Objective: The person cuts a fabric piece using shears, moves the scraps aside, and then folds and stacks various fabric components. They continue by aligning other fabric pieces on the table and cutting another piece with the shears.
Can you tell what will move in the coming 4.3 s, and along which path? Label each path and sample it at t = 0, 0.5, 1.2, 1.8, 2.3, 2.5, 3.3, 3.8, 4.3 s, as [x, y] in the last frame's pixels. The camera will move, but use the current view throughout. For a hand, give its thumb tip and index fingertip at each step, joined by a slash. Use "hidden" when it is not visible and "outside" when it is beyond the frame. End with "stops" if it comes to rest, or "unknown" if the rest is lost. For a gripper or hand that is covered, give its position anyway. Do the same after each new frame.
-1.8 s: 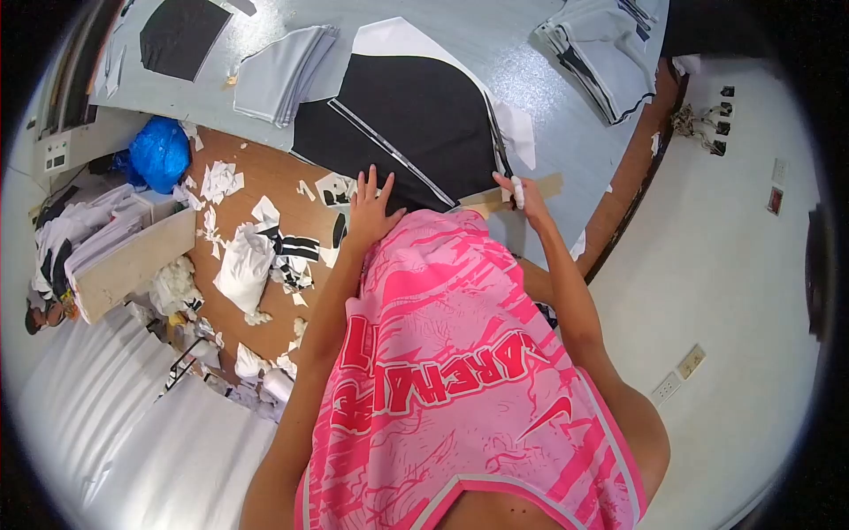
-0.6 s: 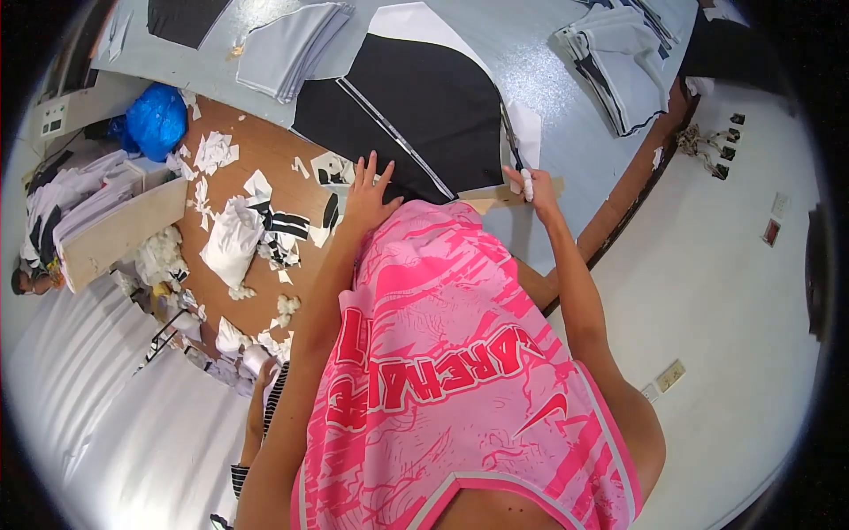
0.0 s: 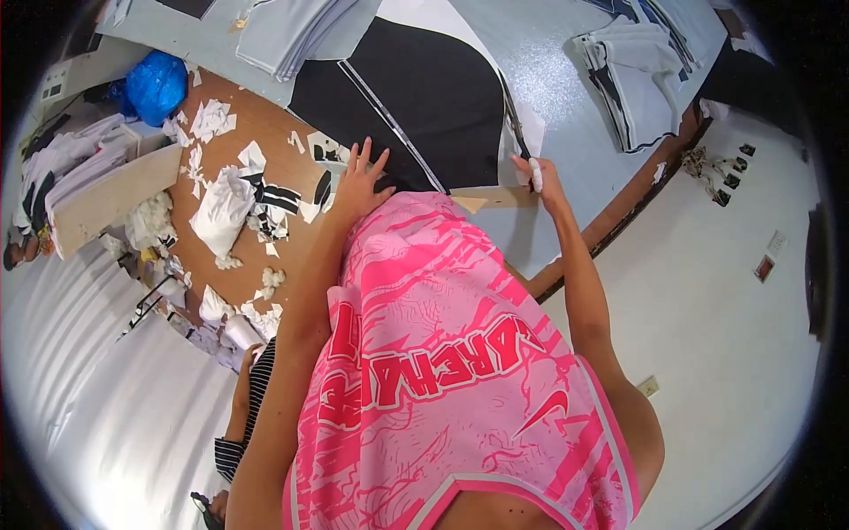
large tailor's shears: [523, 144] [530, 130] [534, 118] [534, 104] [534, 93] [536, 97] [551, 118] [551, 111] [546, 118]
black sleeve piece with striped hem: [435, 95] [435, 95] [435, 95] [435, 95] [435, 95] [435, 95] [469, 93] [461, 98] [459, 98]
black sleeve piece with striped hem: [345, 114] [345, 114] [345, 114] [345, 114] [345, 114] [345, 114] [367, 119] [357, 123] [355, 127]
left hand: [393, 189]/[391, 149] [398, 192]/[392, 151] [400, 190]/[393, 151] [400, 192]/[393, 152] [401, 192]/[393, 152] [402, 191]/[394, 151] [449, 186]/[462, 155] [434, 194]/[449, 168] [433, 194]/[446, 169]
right hand: [513, 159]/[522, 175] [528, 145]/[533, 160] [529, 136]/[542, 151] [532, 127]/[551, 135] [537, 102]/[545, 117] [535, 117]/[553, 122] [550, 131]/[555, 149] [554, 129]/[557, 145] [545, 138]/[556, 153]

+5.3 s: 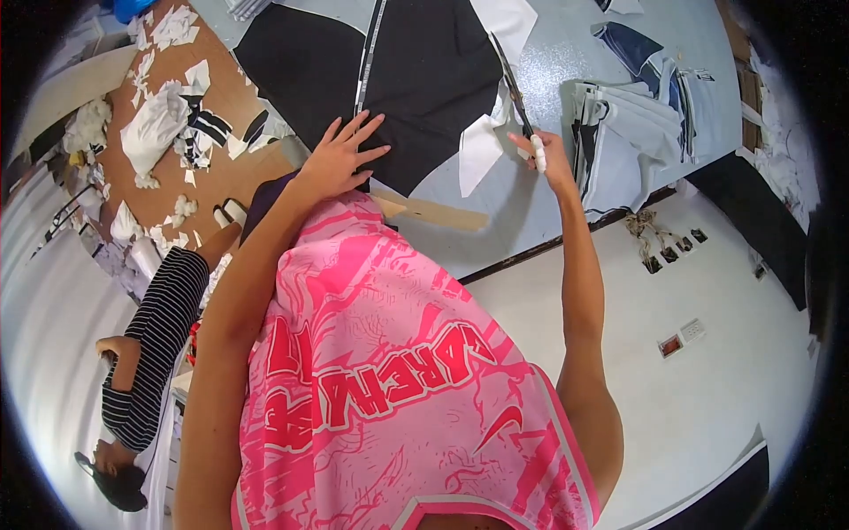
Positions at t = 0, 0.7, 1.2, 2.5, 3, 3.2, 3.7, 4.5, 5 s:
large tailor's shears: [521, 113] [517, 97] [513, 82] [485, 48] [482, 43] [478, 31] [496, 89] [162, 63] hidden
left hand: [367, 172]/[388, 149] [366, 172]/[385, 150] [367, 174]/[386, 153] [366, 190]/[387, 164] [377, 211]/[398, 185] [379, 214]/[400, 187] [420, 174]/[408, 127] [151, 43]/[155, 37] unknown
right hand: [526, 131]/[518, 146] [525, 118]/[525, 135] [517, 102]/[509, 117] [472, 68]/[490, 92] [468, 66]/[490, 91] [465, 52]/[488, 80] [462, 124]/[486, 142] [310, 136]/[331, 119] [388, 133]/[408, 140]

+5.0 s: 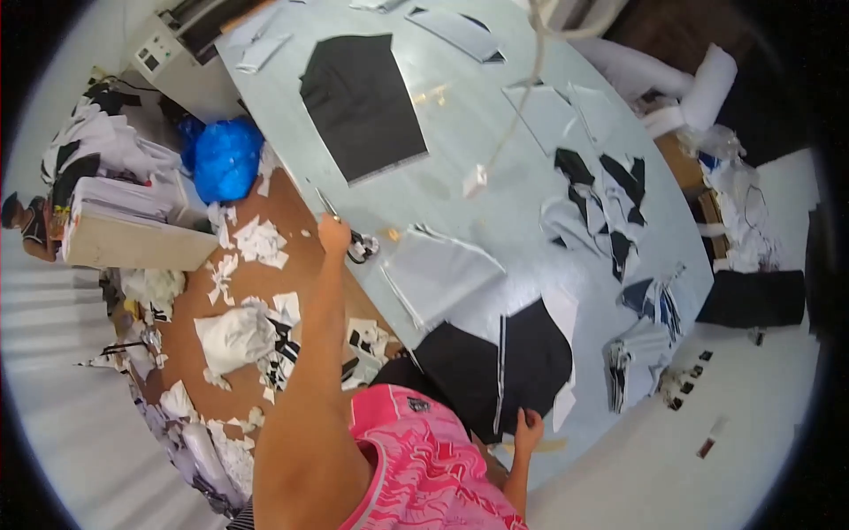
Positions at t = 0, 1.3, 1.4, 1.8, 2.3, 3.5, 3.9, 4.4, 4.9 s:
large tailor's shears: [346, 233] [404, 252] stops
black sleeve piece with striped hem: [458, 371] [458, 371] [458, 371] [458, 371] [458, 371] [530, 393] [585, 374] [566, 356] [563, 349]
white fabric offcut: [568, 331] [590, 359] [585, 352] [573, 417] hidden hidden hidden hidden hidden
left hand: [341, 219]/[331, 219] [475, 383]/[475, 365] [469, 388]/[470, 372] [471, 387]/[484, 363] [481, 373]/[497, 358] [526, 343]/[524, 338] [584, 324]/[580, 314] [542, 320]/[551, 302] [525, 308]/[530, 302]
right hand: [520, 411]/[528, 411] [584, 371]/[596, 368] [589, 358]/[593, 354] [556, 453]/[557, 453] [521, 436]/[534, 433] [567, 442]/[571, 441] [610, 429]/[608, 429] [570, 421]/[581, 425] [563, 416]/[567, 421]

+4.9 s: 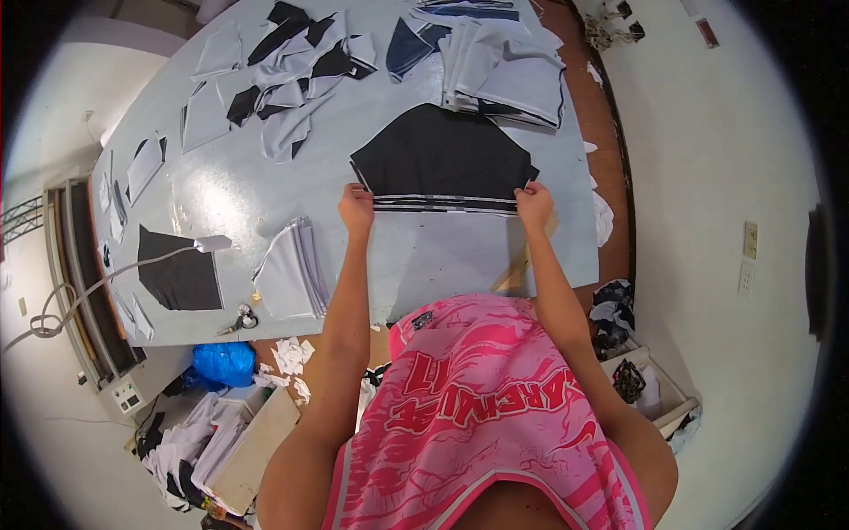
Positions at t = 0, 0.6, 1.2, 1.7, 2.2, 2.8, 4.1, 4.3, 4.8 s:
black sleeve piece with striped hem: [444, 207] [444, 207] [470, 183] [431, 185] [430, 190] [427, 192] [284, 267] [278, 275] [285, 273]
black sleeve piece with striped hem: [443, 156] [445, 163] [468, 182] [435, 184] [433, 188] [430, 191] [278, 270] [270, 278] hidden
left hand: [367, 193]/[362, 186] [363, 200]/[358, 190] [423, 224]/[417, 215] [415, 204]/[403, 202] [399, 220]/[392, 213] [428, 236]/[411, 212] [263, 314]/[258, 302] [254, 322]/[248, 309] [279, 193]/[272, 180]
right hand: [516, 190]/[527, 186] [515, 195]/[528, 197] [530, 203]/[540, 207] [446, 234]/[451, 215] [462, 218]/[472, 218] [459, 219]/[463, 222] [308, 291]/[317, 292] [298, 302]/[307, 300] [362, 268]/[404, 219]

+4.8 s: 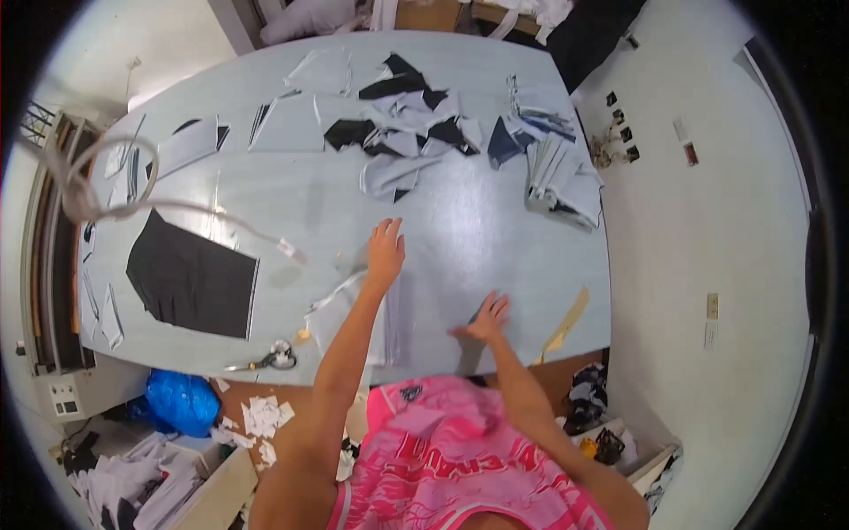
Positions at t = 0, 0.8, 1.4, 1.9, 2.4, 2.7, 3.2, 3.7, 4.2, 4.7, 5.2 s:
black sleeve piece with striped hem: [391, 175] [482, 281] [511, 317] [496, 266] [493, 279] stops
black sleeve piece with striped hem: hidden hidden hidden hidden hidden hidden [437, 133] [449, 173] [534, 300] [593, 272] [571, 296]
white power cord with socket: [291, 250] [291, 250] [291, 250] [291, 250] [291, 250] [311, 251] [294, 258] stops
left hand: [402, 238]/[400, 222] [511, 332]/[510, 327] [466, 328]/[460, 326] [481, 330]/[480, 304] [252, 510]/outside [389, 210]/[383, 195] [445, 149]/[438, 150] [467, 197]/[461, 198] [546, 231]/[540, 229] [586, 308]/[581, 305] [521, 312]/[524, 310]
right hand: [454, 331]/[500, 292] [509, 310]/[526, 279] [555, 302]/[556, 297] [530, 301]/[544, 279] [552, 295]/[565, 278] [507, 231]/[514, 219] [497, 201]/[509, 184] [498, 210]/[512, 189] [573, 244]/[565, 238] [644, 271]/[639, 269] [638, 266]/[639, 259]

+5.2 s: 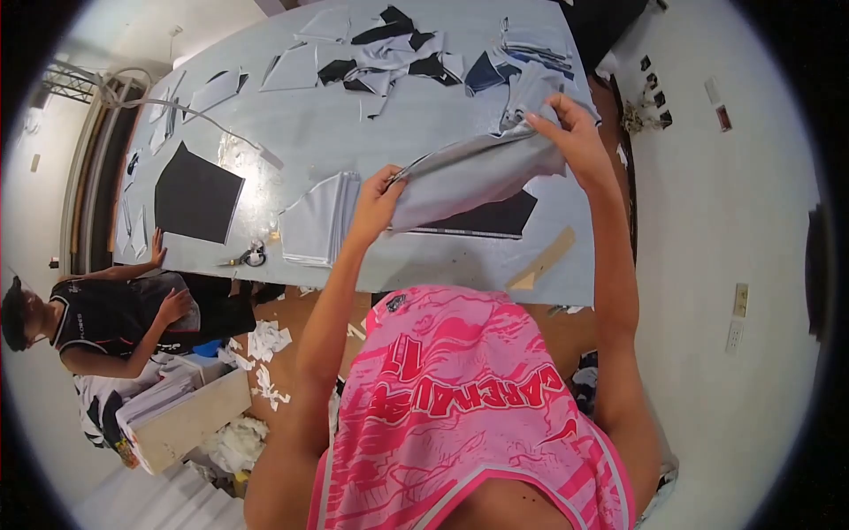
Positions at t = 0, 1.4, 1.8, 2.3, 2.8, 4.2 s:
black sleeve piece with striped hem: [475, 175] [458, 199] [471, 205] stops
black sleeve piece with striped hem: [374, 95] [374, 95] [374, 95] [391, 87] [388, 181] [427, 185]
left hand: [402, 180]/[408, 179] [393, 230]/[392, 225] [377, 120]/[366, 114] [373, 106]/[369, 103] [324, 128]/[324, 127] [358, 244]/[355, 211]
right hand: [534, 118]/[538, 112] [515, 233]/[514, 222] [511, 242]/[552, 224] [511, 205]/[539, 191] [415, 180]/[406, 158] [515, 137]/[479, 151]

